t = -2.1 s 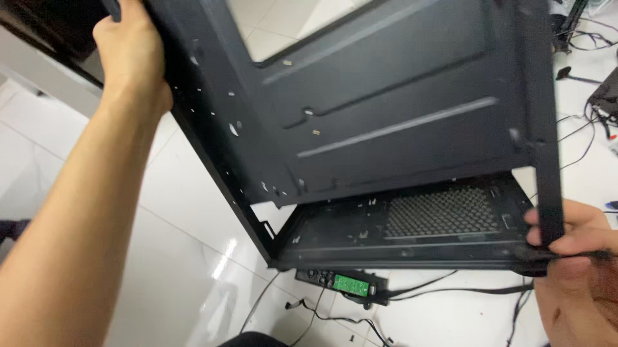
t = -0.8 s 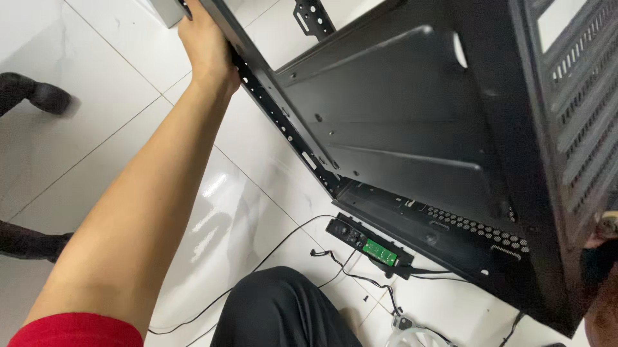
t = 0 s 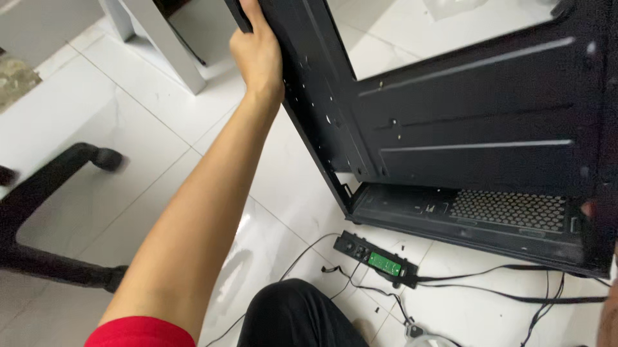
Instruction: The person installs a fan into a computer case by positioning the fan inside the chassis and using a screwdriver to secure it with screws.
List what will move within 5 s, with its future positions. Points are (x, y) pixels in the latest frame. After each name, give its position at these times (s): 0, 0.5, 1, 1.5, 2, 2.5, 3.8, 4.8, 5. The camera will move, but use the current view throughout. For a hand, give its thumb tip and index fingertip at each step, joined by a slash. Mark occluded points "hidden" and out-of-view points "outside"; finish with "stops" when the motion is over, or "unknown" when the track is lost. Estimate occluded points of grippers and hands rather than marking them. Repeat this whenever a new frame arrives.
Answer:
black computer case: (444, 120) (456, 87) (468, 84) (487, 86) (417, 84) hidden (537, 118) (494, 75) (489, 90)
small black plastic clip: (347, 191) (378, 196) (423, 227) (469, 259) (522, 296) outside (545, 263) (549, 265) (575, 274)
left hand: outside/(271, 35) (254, 5)/(293, 41) outside/(313, 34) outside/(334, 21) outside unknown

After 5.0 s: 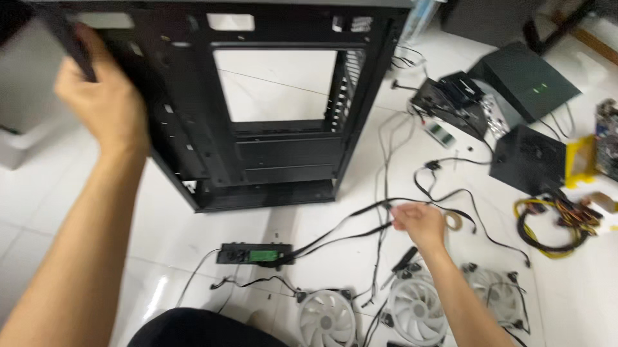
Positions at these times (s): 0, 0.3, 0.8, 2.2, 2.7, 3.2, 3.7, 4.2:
black computer case: (251, 101) (264, 106) (285, 108) (269, 105) (279, 137) (317, 191) stops
small black plastic clip: (388, 206) (368, 163) (367, 169) stops
white translucent case fan: (326, 321) (326, 321) (326, 321) (326, 321) (326, 321) (326, 321) (323, 318) outside
left hand: (84, 29)/(115, 61) (105, 50)/(125, 78) (160, 79)/(139, 68) (264, 262)/(259, 222) (235, 216)/(222, 181) (256, 244)/(251, 213) (314, 320)/(288, 309) outside/(304, 332)
right hand: (392, 208)/(396, 208) (373, 177)/(378, 171) (382, 190)/(382, 173) (361, 119)/(352, 118) (303, 236)/(316, 214) (362, 240)/(367, 224) (348, 341)/(349, 330) outside/(379, 336)

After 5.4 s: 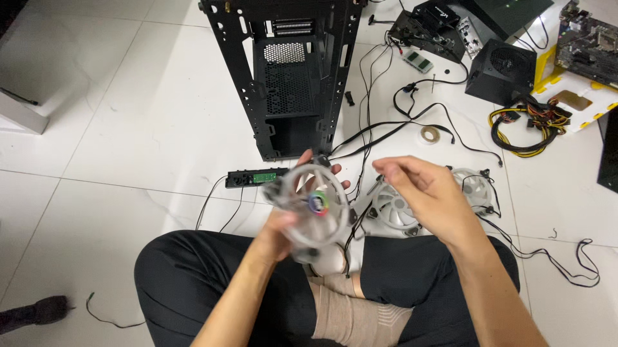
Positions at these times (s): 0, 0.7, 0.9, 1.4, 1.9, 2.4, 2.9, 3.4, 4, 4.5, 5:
white translucent case fan: (313, 204) (336, 183) (348, 191) (347, 218) (368, 215) (330, 204) (331, 220) (263, 197) (175, 73) (296, 101) (304, 120)
left hand: (299, 222)/(313, 156) (319, 204)/(302, 168) (342, 230)/(346, 188) (339, 212)/(341, 194) (350, 225)/(340, 204) (326, 194)/(325, 181) (338, 223)/(338, 205) (265, 232)/(281, 218) (163, 65)/(152, 59) (293, 116)/(298, 94) (298, 132)/(303, 119)
right hand: (385, 173)/(372, 165) (353, 201)/(362, 195) (349, 189)/(357, 197) (365, 211)/(374, 183) (390, 206)/(392, 192) (370, 210)/(363, 196) (367, 207)/(356, 207) (341, 201)/(330, 193) (342, 164)/(334, 159) (347, 128)/(344, 128) (328, 126)/(322, 125)

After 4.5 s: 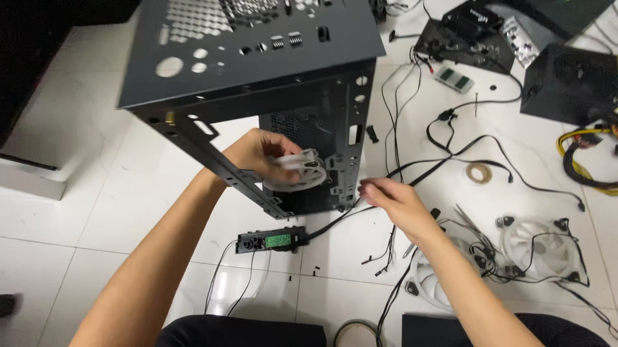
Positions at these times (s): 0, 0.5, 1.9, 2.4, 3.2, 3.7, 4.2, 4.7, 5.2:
black computer case: (280, 92) (280, 92) (280, 92) (280, 92) (300, 153) (302, 154) (297, 171) (298, 165) (287, 152)
white translucent case fan: (297, 172) (310, 188) (310, 200) (313, 200) (319, 202) (320, 200) (315, 206) (317, 204) (318, 198)
small black screw: (317, 268) (317, 268) (317, 268) (317, 268) (317, 268) (317, 268) (317, 268) (305, 245) (290, 215)
left hand: (297, 186)/(301, 157) (306, 200)/(312, 180) (319, 191)/(324, 194) (287, 166)/(289, 177) (291, 220)/(284, 213) (292, 216)/(293, 197) (288, 214)/(287, 207) stops
right hand: (367, 186)/(363, 182) (344, 181)/(339, 175) (330, 207)/(334, 194) (330, 206)/(363, 215) (347, 205)/(378, 220) (345, 203)/(377, 216) (342, 253)/(344, 244) (322, 275)/(321, 271) (291, 217)/(291, 215)

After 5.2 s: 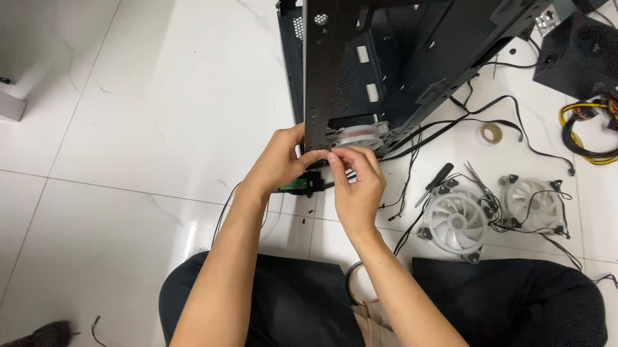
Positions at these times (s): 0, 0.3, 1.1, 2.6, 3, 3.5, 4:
black computer case: (377, 63) (376, 65) (377, 65) (381, 19) (382, 42) (379, 61) (374, 64)
white translucent case fan: (359, 136) (360, 137) (358, 139) (359, 147) stops
black-handled screwdriver: (436, 179) (436, 179) (436, 179) (398, 202) (347, 193) (338, 187) (335, 186)
left hand: (323, 153)/(321, 146) (322, 153)/(320, 145) (323, 151)/(325, 141) (337, 160)/(337, 139) (328, 162)/(334, 145) (323, 159)/(328, 147) (323, 159)/(324, 149)
right hand: (332, 153)/(333, 150) (328, 150)/(329, 148) (324, 151)/(325, 151) (401, 220)/(388, 204) (348, 206)/(350, 183) (337, 200)/(343, 179) (342, 193)/(328, 181)

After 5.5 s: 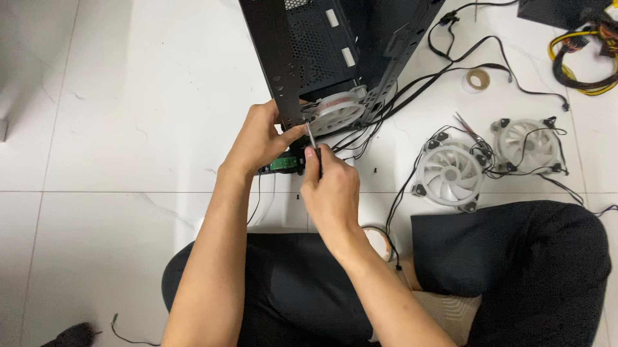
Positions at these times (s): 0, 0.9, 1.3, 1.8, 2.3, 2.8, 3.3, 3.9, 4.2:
black computer case: (333, 53) (334, 38) (337, 34) (335, 37) (339, 24) stops
black-handled screwdriver: (317, 154) (317, 152) (315, 148) (328, 150) (301, 192) (322, 184) (378, 179) (377, 181) (373, 180)
small black screw: (297, 197) (297, 197) (297, 197) (297, 197) (316, 192) (335, 186) (355, 181) (347, 177) (338, 151)
left hand: (304, 129)/(306, 112) (299, 131)/(296, 120) (300, 132)/(300, 119) (299, 133)/(298, 115) (269, 157)/(259, 140) (303, 206)/(302, 202) (357, 183)/(355, 180) (349, 172)/(347, 175) (337, 149)/(339, 154)
right hand: (309, 153)/(311, 150) (324, 145)/(307, 147) (313, 149)/(308, 151) (328, 150)/(319, 154) (309, 199)/(303, 194) (328, 191)/(329, 190) (359, 182)/(357, 178) (361, 186)/(367, 168) (366, 179)/(361, 165)

